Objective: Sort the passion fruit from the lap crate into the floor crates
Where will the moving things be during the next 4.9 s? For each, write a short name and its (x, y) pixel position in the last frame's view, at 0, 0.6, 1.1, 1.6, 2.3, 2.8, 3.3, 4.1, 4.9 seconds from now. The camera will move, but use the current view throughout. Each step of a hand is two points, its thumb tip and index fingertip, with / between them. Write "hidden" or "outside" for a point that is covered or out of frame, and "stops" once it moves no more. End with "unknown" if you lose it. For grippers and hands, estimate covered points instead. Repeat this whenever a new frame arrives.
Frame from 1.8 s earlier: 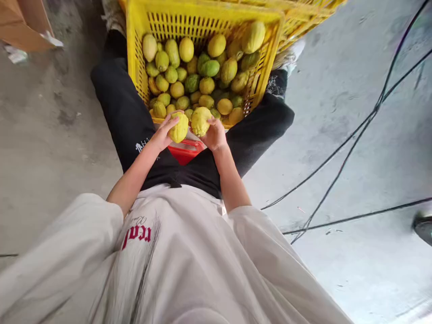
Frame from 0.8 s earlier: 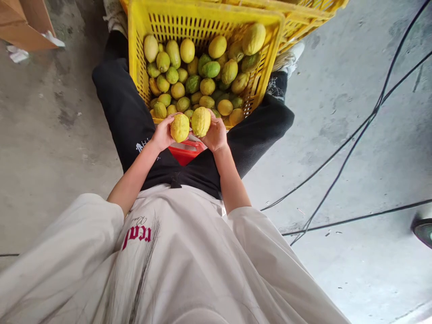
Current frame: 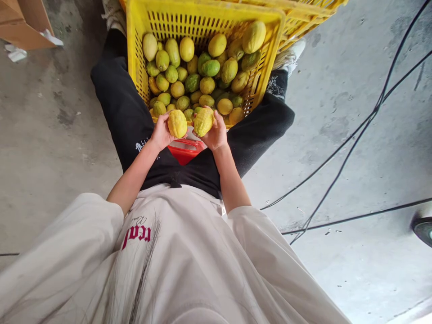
left hand: (172, 108)/(181, 110) (173, 112)/(179, 113) (171, 114)/(181, 112) (174, 116)/(179, 114) (170, 111)/(176, 112) (171, 111)/(179, 114) (175, 114)/(177, 114) (174, 113)/(179, 113) (178, 121)/(177, 118)
right hand: (210, 110)/(203, 108) (205, 108)/(200, 117) stops

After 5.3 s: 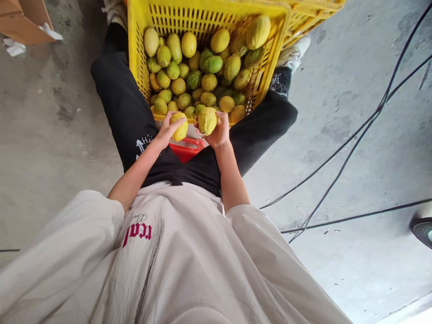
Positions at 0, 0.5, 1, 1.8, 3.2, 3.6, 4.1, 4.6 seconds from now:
small bumpy yellow fruit: (207, 121) (201, 120) (200, 120) (195, 119) hidden hidden hidden hidden
right hand: (212, 104)/(203, 111) (209, 108)/(200, 111) (200, 113)/(198, 112) (199, 115)/(200, 110) outside (300, 1)/outside (264, 4)/outside (246, 56)/(251, 57)

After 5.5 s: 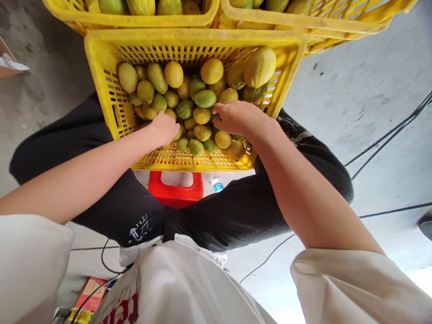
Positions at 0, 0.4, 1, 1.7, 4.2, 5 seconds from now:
right hand: (213, 120)/(212, 113) (212, 120)/(212, 114) (211, 122)/(209, 115) (209, 122)/(209, 116) (224, 76)/(225, 67) (247, 89)/(251, 50)

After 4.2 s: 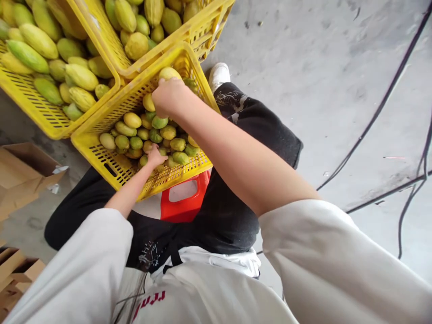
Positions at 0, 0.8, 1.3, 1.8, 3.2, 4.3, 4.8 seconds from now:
large smooth yellow fruit: (169, 77) (171, 80) (173, 88) hidden hidden (129, 138) (135, 137)
large ridged yellow-green fruit: hidden (155, 146) (148, 144) (121, 134) (110, 146) (116, 137) (120, 143)
right hand: (155, 108)/(154, 101) (178, 102)/(165, 79) (179, 104)/(170, 77) unknown

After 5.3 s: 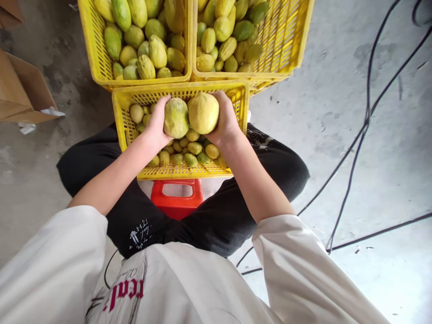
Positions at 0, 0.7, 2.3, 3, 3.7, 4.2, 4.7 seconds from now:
large smooth yellow fruit: (203, 112) (202, 113) (201, 119) (203, 114) (200, 114) (199, 109) (205, 102)
left hand: (170, 91)/(176, 100) (172, 96)/(175, 99) (186, 93)/(181, 103) (178, 91)/(177, 99) (184, 90)/(182, 96) (173, 90)/(177, 96) (184, 91)/(181, 93)
right hand: (210, 67)/(206, 97) (208, 70)/(206, 98) (207, 91)/(203, 104) (209, 85)/(198, 95) (233, 67)/(200, 86) (211, 98)/(204, 93) (220, 78)/(209, 86)

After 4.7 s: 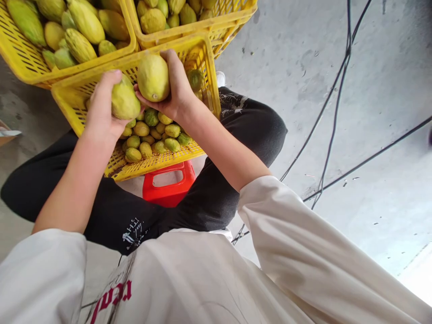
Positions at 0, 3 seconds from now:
large smooth yellow fruit: (153, 77) (148, 93)
large ridged yellow-green fruit: (124, 98) (201, 192)
left hand: (123, 69)/(119, 73) (200, 193)/(239, 171)
right hand: (158, 40)/(149, 54) (164, 83)/(150, 85)

